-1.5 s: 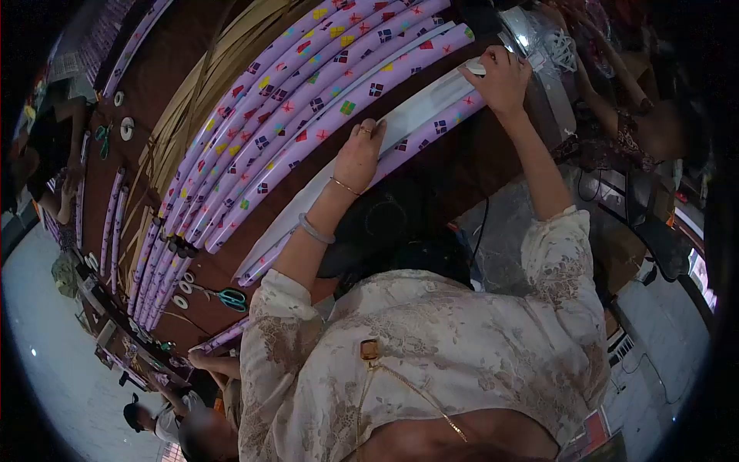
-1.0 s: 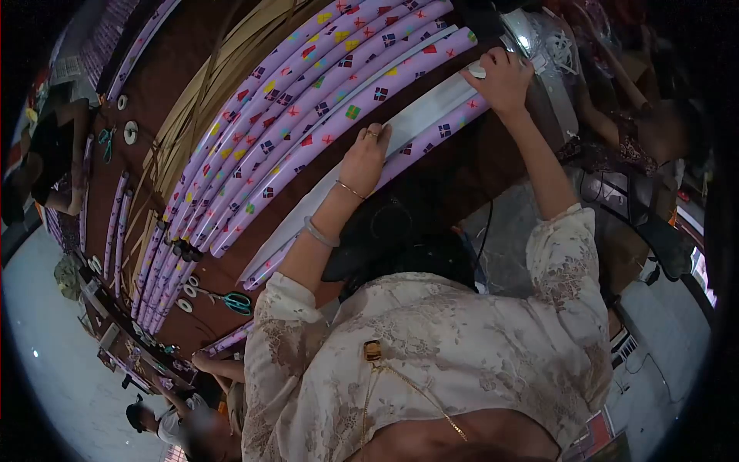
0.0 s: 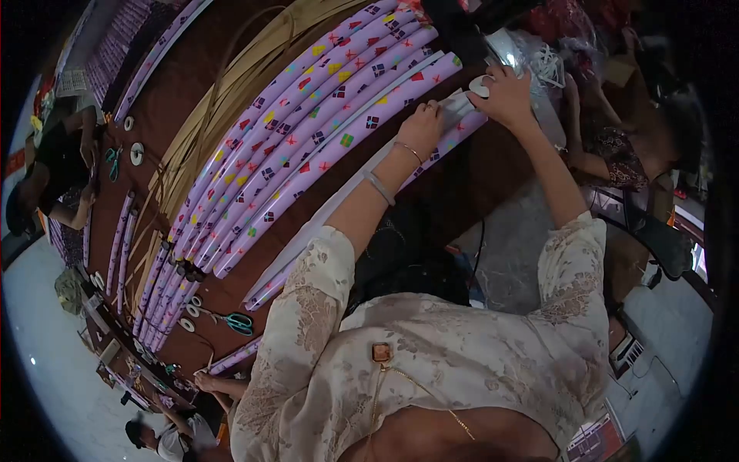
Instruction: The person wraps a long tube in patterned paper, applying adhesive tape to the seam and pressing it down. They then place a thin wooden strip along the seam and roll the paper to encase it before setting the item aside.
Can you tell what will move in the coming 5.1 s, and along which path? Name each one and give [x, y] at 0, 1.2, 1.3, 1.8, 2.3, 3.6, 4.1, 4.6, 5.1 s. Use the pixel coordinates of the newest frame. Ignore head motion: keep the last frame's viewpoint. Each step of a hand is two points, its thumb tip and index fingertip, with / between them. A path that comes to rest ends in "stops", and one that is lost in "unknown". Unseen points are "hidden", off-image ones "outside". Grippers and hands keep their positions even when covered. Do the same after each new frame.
purple patterned paper roll: [343, 196] [385, 162] [388, 158] [378, 171] [379, 171] [351, 217] [342, 212] stops
white tape roll: [480, 87] [482, 86] [484, 86] [485, 82] [487, 83] [495, 94] stops
left hand: [434, 125]/[436, 112] [462, 89]/[455, 89] [463, 90]/[458, 89] [462, 91]/[459, 93] [468, 94]/[460, 94] [300, 248]/[299, 240] stops
right hand: [472, 93]/[487, 83] [476, 94]/[486, 86] [478, 94]/[488, 85] [483, 95]/[476, 88] [479, 97]/[475, 89] [406, 160]/[404, 154] [398, 137]/[400, 130] [400, 137]/[406, 129] [432, 112]/[439, 106]

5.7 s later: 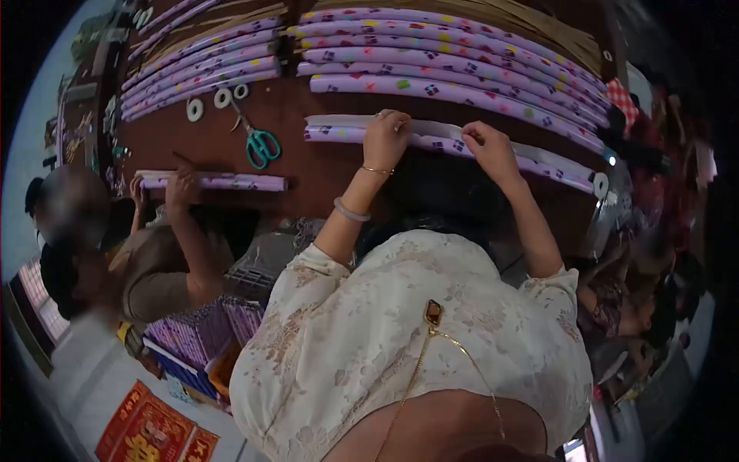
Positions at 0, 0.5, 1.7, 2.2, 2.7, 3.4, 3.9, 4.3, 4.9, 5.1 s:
purple patterned paper roll: [445, 140] [421, 132] [411, 129] [420, 138] [459, 146] [452, 136] [461, 142] [491, 144] [476, 143] [470, 143]
white tape backing strip: hidden hidden hidden [458, 120] [517, 154] [583, 200] [592, 216] [587, 208] [624, 227] hidden
left hand: [405, 127]/[407, 119] [303, 117]/[297, 112] [303, 120]/[291, 113] [305, 119]/[295, 115] [315, 119]/[310, 106] [399, 135]/[395, 120] [395, 137]/[396, 120] [387, 135]/[389, 117] [390, 140]/[396, 115] [392, 139]/[395, 116]
right hand: [466, 136]/[466, 130] [320, 123]/[319, 118] [309, 113]/[314, 109] [512, 122]/[504, 124] [570, 176]/[561, 171] [617, 255]/[615, 248] [532, 158]/[543, 156] [612, 196]/[605, 192] [643, 236]/[641, 236] [621, 219]/[623, 219]

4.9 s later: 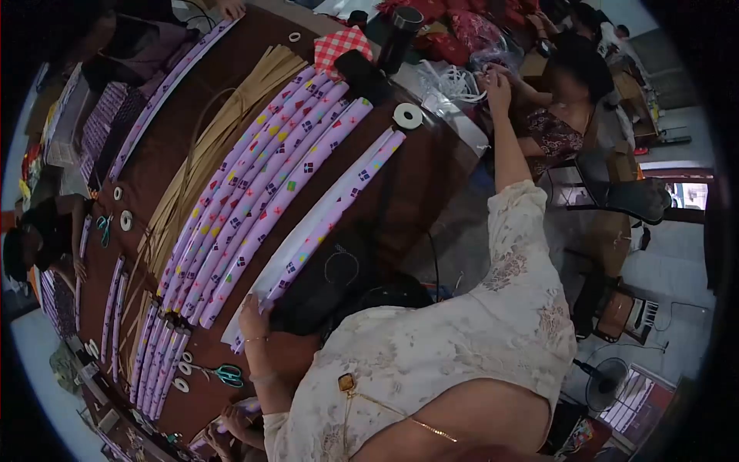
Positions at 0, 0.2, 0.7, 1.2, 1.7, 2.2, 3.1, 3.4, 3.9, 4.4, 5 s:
purple patterned paper roll: [312, 232] [310, 239] [302, 251] [306, 253] [307, 253] [307, 252] [306, 241] [306, 242] [306, 247] [302, 258] [297, 246]
left hand: [268, 307]/[253, 291] [268, 306]/[254, 291] [270, 303]/[254, 289] [273, 304]/[254, 290] [274, 304]/[254, 291] [274, 303]/[255, 291] [264, 305]/[259, 297] [260, 310]/[259, 301] [261, 317]/[260, 305] [256, 316]/[248, 304] [130, 290]/[101, 288]
right hand: [491, 74]/[492, 74] [467, 91]/[469, 87] [292, 237]/[284, 230] [281, 255]/[275, 251] [284, 252]/[274, 254] [285, 253]/[282, 249] [353, 203]/[340, 193] [354, 203]/[337, 194] [340, 202]/[334, 194] [237, 125]/[233, 125] [134, 234]/[134, 221]

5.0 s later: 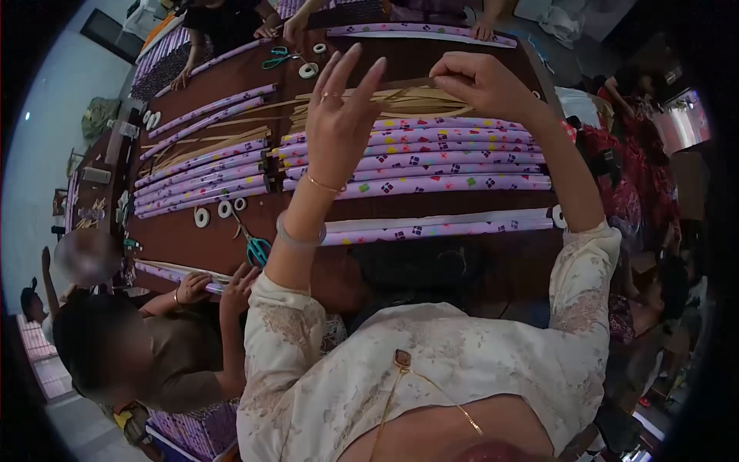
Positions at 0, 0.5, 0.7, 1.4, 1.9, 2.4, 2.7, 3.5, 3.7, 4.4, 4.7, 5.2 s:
thin wooden strip: [398, 84] [408, 202] [408, 255] [420, 270] [467, 262] [478, 293] [508, 291] [499, 288] [469, 283] [399, 226] [401, 227] [389, 227]
left hand: [377, 98]/[384, 64] [236, 224]/[229, 220] [272, 267]/[275, 260] [320, 269]/[322, 256] [314, 279]/[314, 278] [461, 288]/[469, 275] [457, 288]/[471, 270] [418, 277]/[417, 277] [365, 275]/[364, 273] [298, 234]/[295, 232] [300, 237]/[295, 231] [302, 232]/[288, 234]
right hand: [440, 82]/[437, 77] [553, 190]/[544, 178] [540, 229]/[530, 219] [522, 274]/[521, 269] [537, 286]/[531, 282] [539, 299]/[536, 302] [564, 308]/[561, 312] [536, 292]/[533, 293] [528, 285]/[526, 288] [459, 224]/[460, 224] [461, 224]/[464, 226] [461, 220]/[464, 218]

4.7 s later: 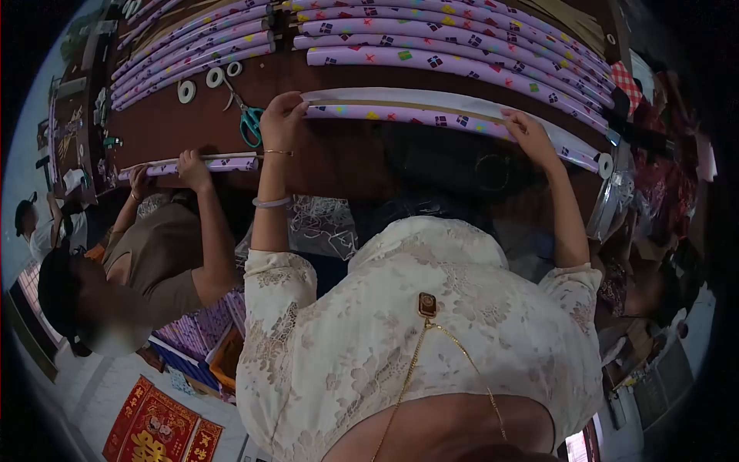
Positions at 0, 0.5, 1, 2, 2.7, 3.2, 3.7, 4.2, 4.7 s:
thin wooden strip: [439, 107] [424, 103] [419, 98] [426, 99] [435, 103] [449, 106] [450, 105] [445, 103] [455, 102]
left hand: [306, 103]/[300, 96] [309, 97]/[291, 100] [307, 93]/[290, 97] [313, 96]/[290, 97] [312, 97]/[287, 99] [313, 97]/[293, 98] [314, 97]/[292, 98] [310, 97]/[283, 92] [426, 87]/[423, 81]

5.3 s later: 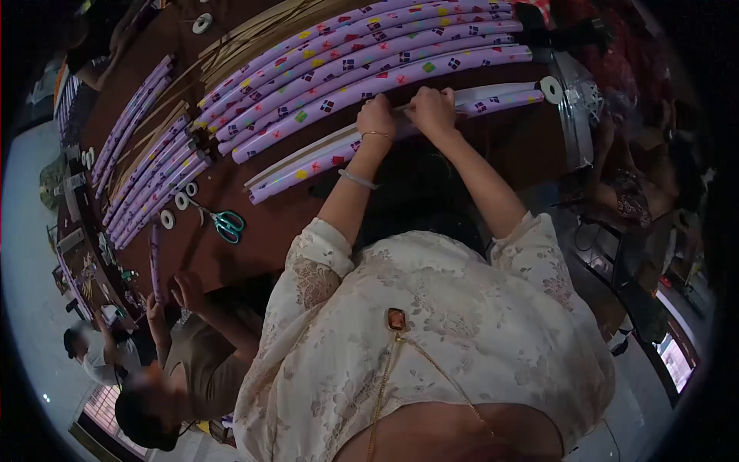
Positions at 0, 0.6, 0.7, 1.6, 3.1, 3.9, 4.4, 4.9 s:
purple patterned paper roll: [400, 125] [400, 125] [400, 125] [400, 125] [400, 125] [398, 119] [388, 115] [382, 117]
thin wooden strip: [398, 110] [406, 116] [406, 115] [419, 108] [407, 110] [412, 107] [397, 112] [377, 119]
left hand: [390, 110]/[386, 108] [393, 111]/[385, 109] [393, 112]/[386, 110] [391, 112]/[386, 110] [393, 110]/[384, 110] [389, 108]/[384, 108] [383, 116]/[368, 111] [329, 162]/[320, 149]
right hand: [412, 112]/[418, 110] [457, 99]/[461, 99] [482, 92]/[484, 94] [524, 85]/[527, 85] [472, 86]/[474, 83] [505, 102]/[502, 91] [479, 120]/[478, 104] [480, 114]/[477, 100]

